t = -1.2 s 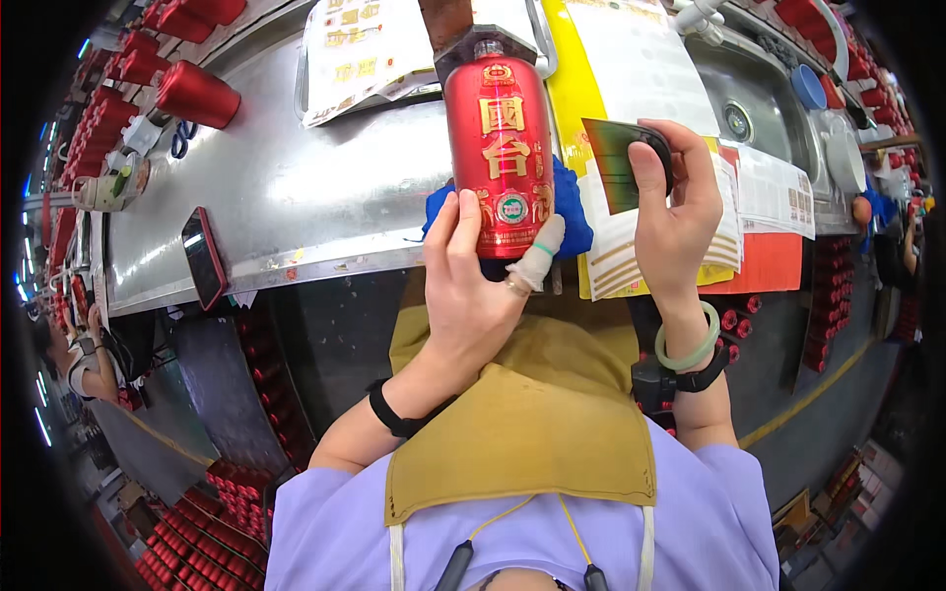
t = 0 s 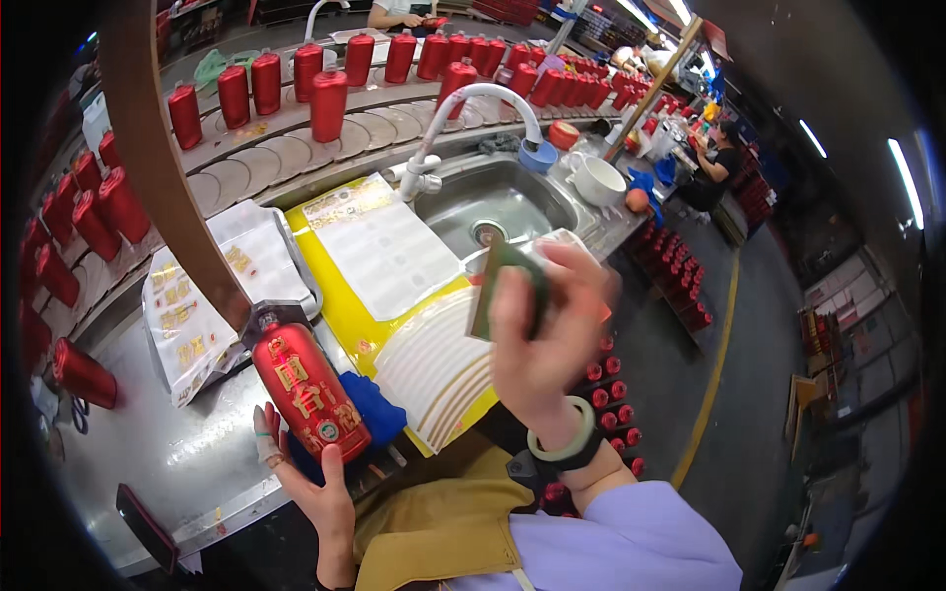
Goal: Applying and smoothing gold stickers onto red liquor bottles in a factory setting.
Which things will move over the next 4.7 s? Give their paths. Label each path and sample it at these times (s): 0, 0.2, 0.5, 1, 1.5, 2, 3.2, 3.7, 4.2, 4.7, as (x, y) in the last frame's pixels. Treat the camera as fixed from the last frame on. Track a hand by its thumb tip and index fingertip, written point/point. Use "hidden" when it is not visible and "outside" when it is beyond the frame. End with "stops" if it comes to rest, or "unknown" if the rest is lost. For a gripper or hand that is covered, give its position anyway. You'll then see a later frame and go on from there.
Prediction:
dark green scraper card: (503, 291) (670, 396) (395, 525) (571, 495) (327, 465) (324, 417) (331, 428) (377, 359) (347, 416) hidden
left hand: (324, 442)/(259, 408) (358, 431)/(266, 394) (367, 430)/(275, 395) (376, 431)/(279, 391) (357, 444)/(272, 409) (349, 448)/(271, 412) (349, 445)/(278, 406) (346, 447)/(350, 411) (355, 444)/(306, 411) (352, 444)/(279, 410)
right hand: (499, 288)/(530, 263) (592, 374)/(701, 380) (544, 454)/(658, 416) (438, 354)/(429, 305) (350, 443)/(325, 436) (354, 431)/(333, 430) (364, 449)/(349, 458) (381, 370)/(373, 357) (371, 433)/(354, 433) (376, 435)/(359, 441)

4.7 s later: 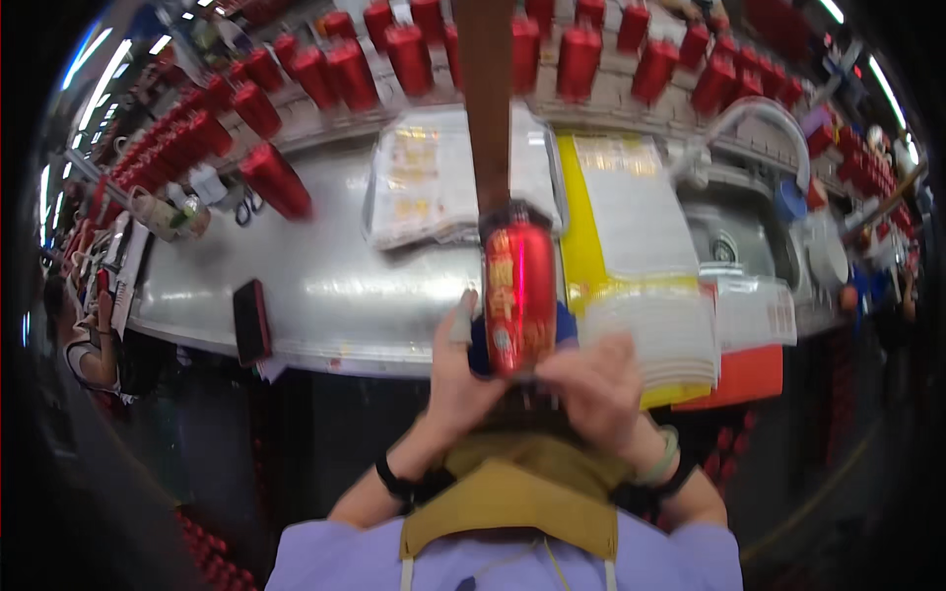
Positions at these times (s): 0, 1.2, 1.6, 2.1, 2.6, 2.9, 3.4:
dark green scraper card: hidden (535, 351) (501, 377) (605, 298) (633, 317) (786, 214) (643, 259)
left hand: (521, 363)/(477, 297) (517, 364)/(469, 295) (524, 364)/(476, 297) (516, 366)/(479, 297) (495, 363)/(506, 351) (487, 358)/(519, 354) (490, 366)/(502, 357)
right hand: (559, 367)/(545, 362) (548, 387)/(529, 373) (540, 352)/(528, 341) (593, 305)/(608, 276) (650, 305)/(663, 291) (815, 214)/(844, 200) (657, 239)/(660, 216)

